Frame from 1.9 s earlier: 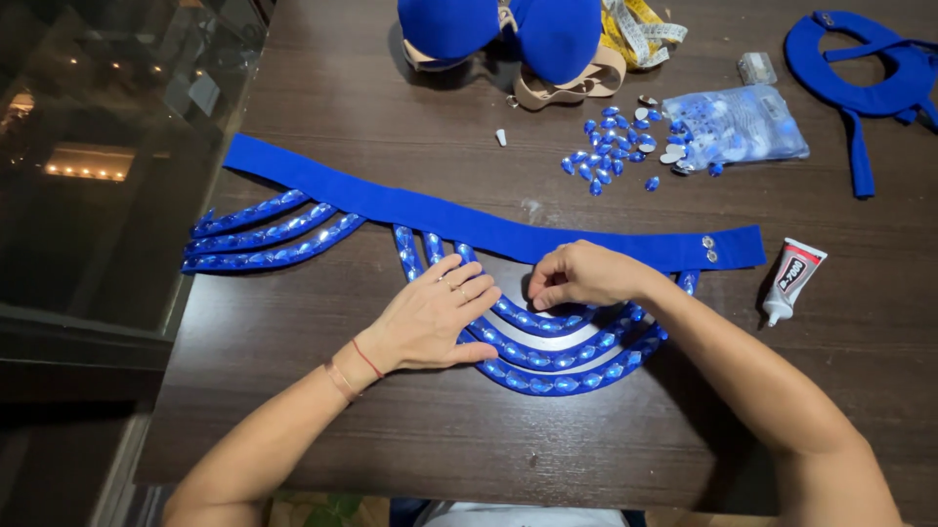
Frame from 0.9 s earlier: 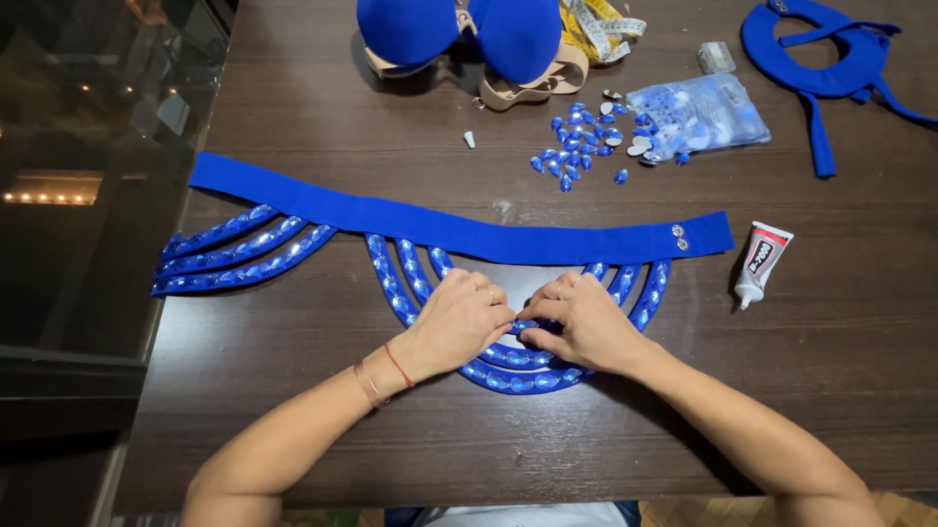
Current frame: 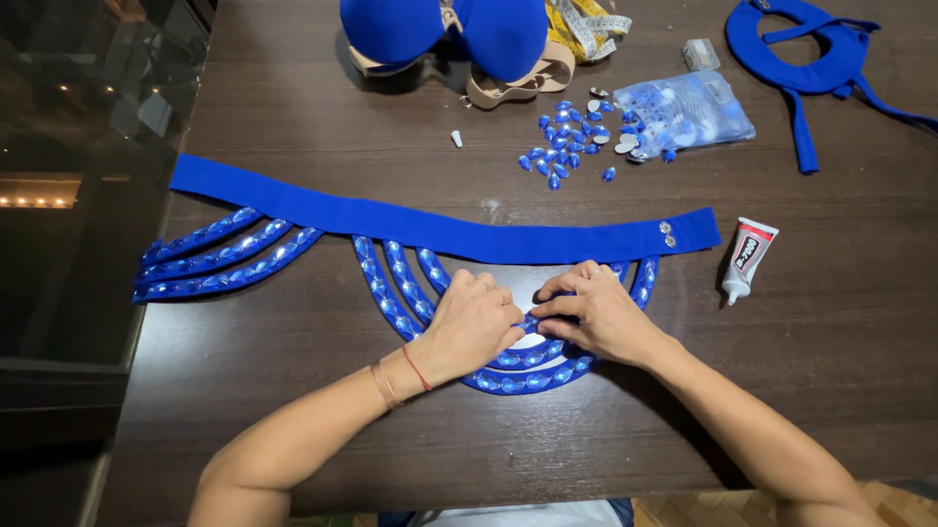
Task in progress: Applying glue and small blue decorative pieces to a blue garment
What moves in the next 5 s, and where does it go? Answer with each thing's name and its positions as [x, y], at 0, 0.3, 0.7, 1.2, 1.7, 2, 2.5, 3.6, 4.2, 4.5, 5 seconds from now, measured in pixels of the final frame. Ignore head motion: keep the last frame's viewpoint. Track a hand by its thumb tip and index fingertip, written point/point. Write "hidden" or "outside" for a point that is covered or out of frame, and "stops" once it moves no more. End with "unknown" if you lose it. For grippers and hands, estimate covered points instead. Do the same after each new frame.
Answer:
left hand: [521, 332]/[511, 325] [524, 335]/[512, 322] [538, 324]/[531, 321] [543, 328]/[540, 303] [548, 318]/[528, 317] [548, 317]/[528, 315] [544, 319]/[526, 317] [554, 310]/[548, 294] [557, 296]/[566, 268] [390, 254]/[391, 247] [392, 260]/[396, 261]
right hand: [538, 327]/[536, 315] [542, 325]/[539, 305] [558, 308]/[554, 302] [588, 286]/[586, 277] [560, 304]/[556, 294] [549, 309]/[551, 305] [555, 308]/[551, 293] [603, 259]/[600, 248] [582, 271]/[582, 265] [564, 269]/[572, 262] [454, 325]/[450, 310]

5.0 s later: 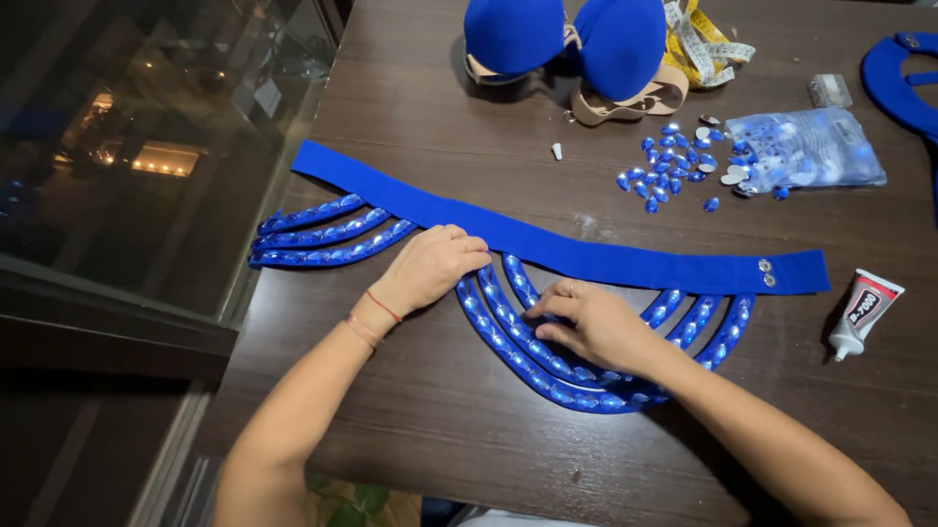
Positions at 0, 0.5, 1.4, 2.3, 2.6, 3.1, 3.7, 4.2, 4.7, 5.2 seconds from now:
left hand: [480, 262]/[482, 264] [494, 270]/[483, 280] [511, 311]/[501, 318] [530, 334]/[517, 340] [546, 348]/[528, 353] [561, 357]/[543, 363] [575, 385]/[564, 372] [580, 379]/[565, 369] [603, 384]/[591, 375] [618, 382]/[609, 383]
right hand: [534, 335]/[531, 319] [543, 338]/[540, 324] [550, 366]/[552, 358] [567, 349]/[568, 348] [567, 377]/[570, 369] [605, 378]/[607, 372] [615, 387]/[617, 375] [647, 365]/[645, 357] [624, 377]/[629, 371] [648, 365]/[649, 358]

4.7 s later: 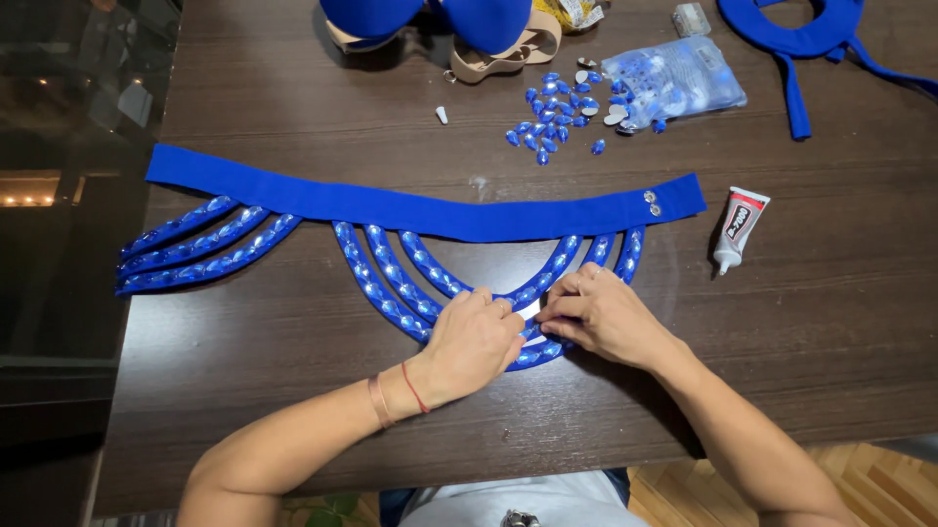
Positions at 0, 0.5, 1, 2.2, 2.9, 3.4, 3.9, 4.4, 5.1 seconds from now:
left hand: [522, 339]/[510, 332] [536, 334]/[529, 337] [553, 328]/[554, 310] [571, 333]/[576, 290] [362, 274]/[361, 252] [353, 265]/[357, 233] [364, 316]/[372, 265] [395, 370]/[403, 308] [429, 405]/[441, 338]
right hand: [540, 328]/[544, 322] [560, 312]/[561, 305] [573, 297]/[574, 291] [604, 263]/[600, 259] [517, 312]/[514, 304] [423, 346]/[404, 328] [435, 381]/[420, 340] [459, 398]/[450, 354] [484, 417]/[479, 372]

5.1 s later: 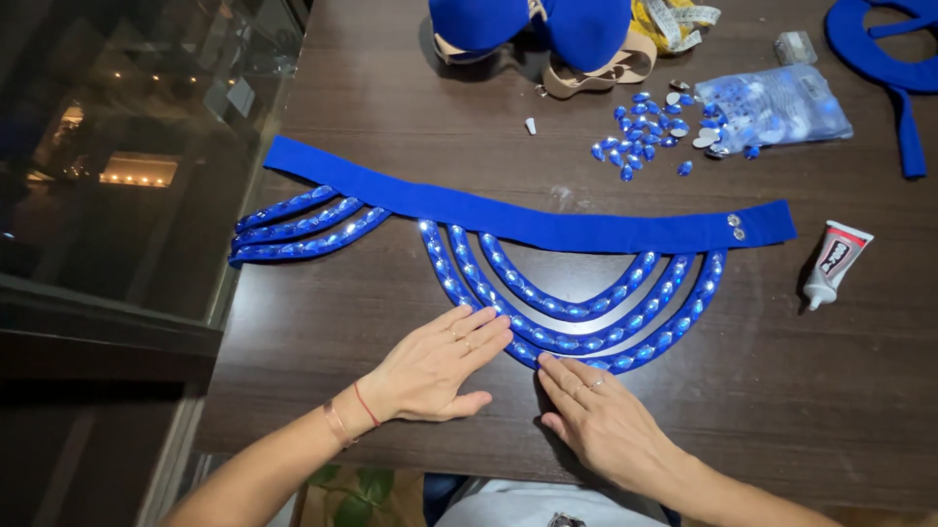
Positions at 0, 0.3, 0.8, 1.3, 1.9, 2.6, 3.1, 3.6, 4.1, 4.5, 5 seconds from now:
blue belt with jeweled loops: [410, 199] [410, 199] [410, 199] [410, 199] [410, 199] [410, 199] [410, 199] [412, 202] [407, 199] [445, 201] [455, 194]
left hand: [490, 398]/[509, 336] [499, 414]/[520, 350] [523, 430]/[550, 365] [554, 431]/[576, 366] [610, 415]/[631, 365] [649, 382]/[679, 325] [665, 371]/[682, 315] [424, 191]/[426, 175] [401, 197]/[391, 183] [394, 180]/[366, 187] [408, 173]/[384, 181]
right hand: [540, 419]/[540, 374] [553, 429]/[552, 381] [580, 434]/[590, 364] [603, 424]/[614, 354] [646, 396]/[660, 330] [672, 334]/[693, 280] [678, 305]/[693, 264] [756, 208]/[786, 183] [783, 179]/[789, 192] [830, 178]/[834, 184] [809, 231]/[910, 208]

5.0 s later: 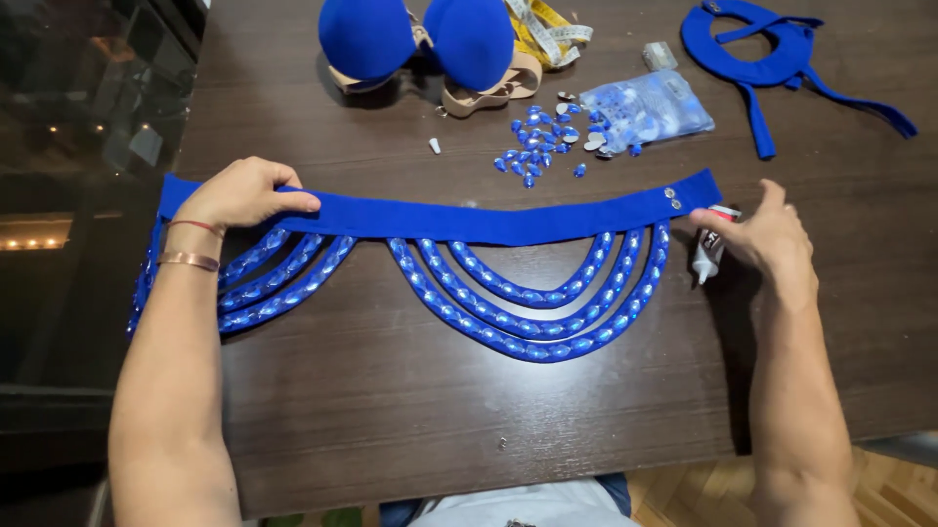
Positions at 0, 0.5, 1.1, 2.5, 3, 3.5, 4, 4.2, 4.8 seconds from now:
blue belt with jeweled loops: [372, 218] [388, 226] [481, 218] [541, 237] [519, 256] stops
glue tube: [712, 240] [760, 233] [678, 216] [692, 197] [573, 211] [580, 217] [528, 332] stops
left hand: [319, 203]/[296, 214] [341, 209]/[327, 213] [436, 202]/[420, 206] [404, 232]/[374, 222] [535, 312]/[521, 251] [516, 334]/[503, 266] [479, 254]/[481, 216] [476, 263]/[482, 230] [463, 280]/[462, 275]
right hand: [693, 212]/[770, 182] [753, 238]/[759, 227] [665, 211]/[653, 214] [680, 187]/[669, 195] [564, 197]/[554, 218] [566, 217]/[565, 228] [532, 361]/[524, 322] [537, 351]/[545, 301] [526, 173]/[540, 165]

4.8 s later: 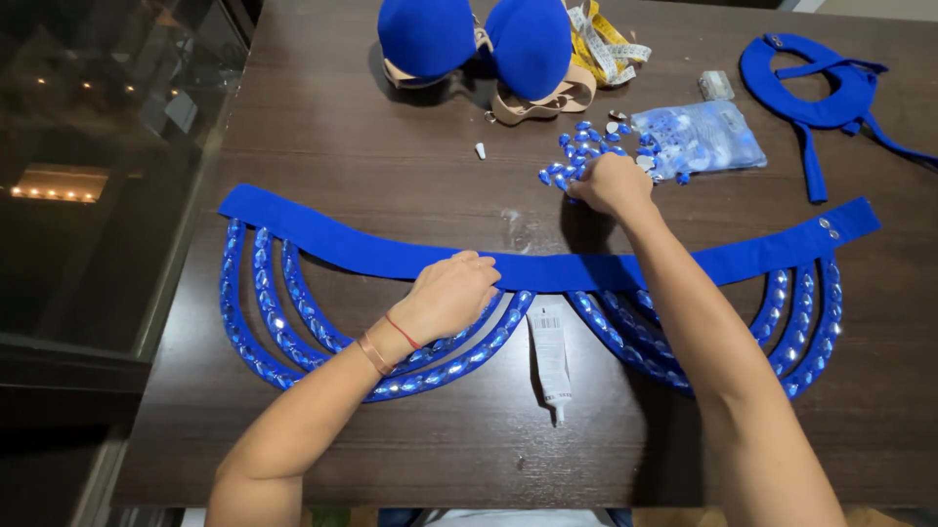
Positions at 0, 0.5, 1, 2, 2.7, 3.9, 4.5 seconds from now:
blue teardrop rhinestone: hidden [553, 211] [509, 264] [520, 260] stops
blue teardrop rhinestone: hidden hidden [574, 200] [574, 200] [568, 206] [534, 276] [529, 281]
left hand: [494, 291]/[492, 285] [489, 281]/[488, 275] [484, 286]/[485, 283] [486, 286]/[485, 280] [508, 269]/[514, 255] [521, 289]/[518, 281] [522, 289]/[525, 284]
right hand: [566, 189]/[581, 182] [559, 212]/[550, 203] [516, 269]/[502, 265] [525, 276]/[514, 255] [561, 207]/[567, 198] [546, 276]/[543, 266] [585, 286]/[584, 273]

